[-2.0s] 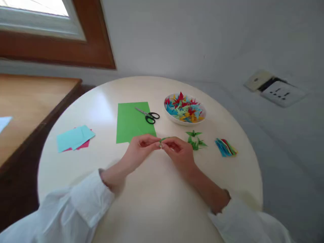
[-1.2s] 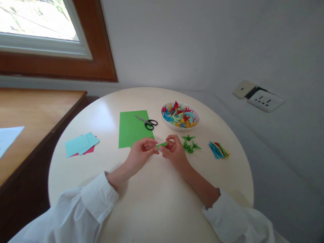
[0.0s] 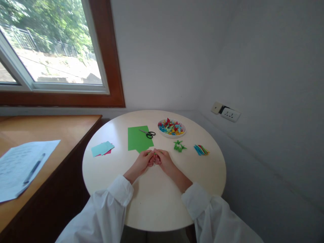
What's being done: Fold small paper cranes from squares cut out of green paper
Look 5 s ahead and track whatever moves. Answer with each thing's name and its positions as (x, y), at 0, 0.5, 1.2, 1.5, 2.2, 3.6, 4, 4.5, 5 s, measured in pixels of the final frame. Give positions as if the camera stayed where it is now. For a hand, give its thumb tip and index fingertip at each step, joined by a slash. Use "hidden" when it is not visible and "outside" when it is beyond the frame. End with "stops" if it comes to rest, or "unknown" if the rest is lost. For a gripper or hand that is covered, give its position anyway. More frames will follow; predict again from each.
small green folded paper crane: hidden hidden (154, 154) (154, 155) (153, 152) (155, 144) stops
left hand: (158, 150)/(153, 159) (158, 152)/(152, 160) (156, 152)/(150, 159) (155, 152)/(148, 159) (152, 146)/(146, 155) (157, 146)/(156, 144) (158, 148)/(158, 145) stops
right hand: (153, 149)/(157, 157) (153, 150)/(156, 157) (153, 150)/(158, 158) (153, 151)/(157, 157) (155, 149)/(158, 156) (158, 149)/(157, 145) stops

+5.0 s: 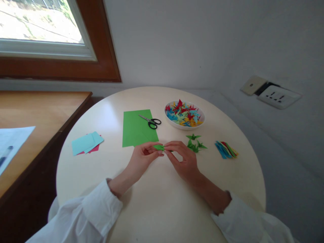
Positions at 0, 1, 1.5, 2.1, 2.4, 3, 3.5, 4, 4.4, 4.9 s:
left hand: (166, 152)/(164, 145) (167, 153)/(163, 148) (165, 152)/(159, 153) (166, 149)/(160, 148) (162, 147)/(160, 148) (161, 147)/(160, 148) (164, 147)/(157, 146) (164, 146)/(158, 145) (163, 147)/(159, 147) (165, 147)/(160, 148)

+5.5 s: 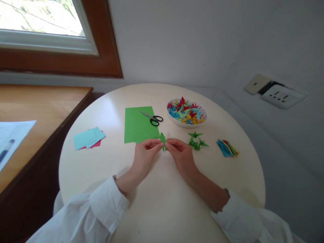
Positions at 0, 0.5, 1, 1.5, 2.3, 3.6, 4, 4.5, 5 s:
small green folded paper crane: (163, 141) (163, 142) (163, 142) (163, 143) (164, 140) (162, 144) (161, 144) (160, 145) (159, 147)
left hand: (166, 145)/(162, 144) (167, 145)/(162, 144) (166, 145)/(158, 143) (167, 145)/(163, 145) (166, 144)/(162, 144) (165, 145)/(161, 146) (164, 143)/(159, 147) (164, 142)/(157, 147) (162, 140)/(155, 139)
right hand: (165, 145)/(166, 143) (165, 144)/(165, 143) (164, 145)/(165, 143) (165, 144)/(167, 140) (165, 143)/(166, 142) (164, 145)/(163, 146) (161, 148)/(160, 150) (160, 149)/(162, 156) (160, 149)/(165, 159)

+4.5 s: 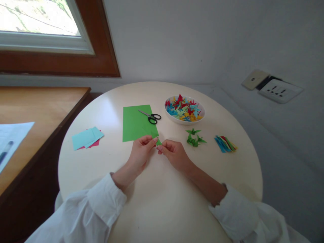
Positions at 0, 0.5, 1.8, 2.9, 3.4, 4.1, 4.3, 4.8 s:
left hand: (161, 139)/(155, 144) (159, 137)/(153, 137) (166, 149)/(162, 137) (162, 147)/(162, 148) (162, 147)/(163, 148) (164, 144)/(159, 143) (164, 144)/(158, 141) (163, 142)/(156, 141)
right hand: (158, 146)/(160, 153) (158, 146)/(163, 156) (163, 144)/(162, 142) (164, 147)/(162, 145) (164, 147)/(161, 150) (163, 148)/(159, 150) (165, 147)/(161, 150) (157, 149)/(163, 149)

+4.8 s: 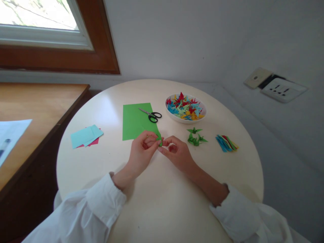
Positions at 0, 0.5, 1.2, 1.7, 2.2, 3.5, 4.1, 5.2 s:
left hand: (164, 141)/(157, 140) (164, 143)/(163, 142) (163, 144)/(164, 143) (163, 147)/(167, 141) (162, 145)/(168, 139) (165, 144)/(168, 138) (165, 144)/(167, 140) (165, 143)/(162, 140)
right hand: (158, 148)/(164, 148) (160, 146)/(163, 151) (159, 148)/(161, 149) (162, 147)/(165, 151) (164, 148)/(162, 146) (165, 143)/(162, 144) (165, 142)/(165, 144) (165, 141)/(162, 141)

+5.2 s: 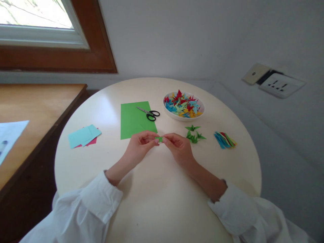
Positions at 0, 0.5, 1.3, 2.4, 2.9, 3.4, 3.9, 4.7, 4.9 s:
left hand: (163, 141)/(160, 138) (162, 141)/(154, 142) (157, 144)/(160, 142) (159, 141)/(159, 138) (160, 141)/(158, 138) (159, 142)/(157, 141) (161, 140)/(159, 141) (163, 142)/(162, 143) (164, 142)/(162, 144)
right hand: (163, 139)/(160, 139) (162, 139)/(161, 137) (162, 140)/(163, 134) (160, 142)/(166, 133) (160, 140)/(164, 134) (160, 140)/(163, 135) (159, 142)/(161, 136) (160, 143)/(165, 138) (159, 144)/(163, 139)

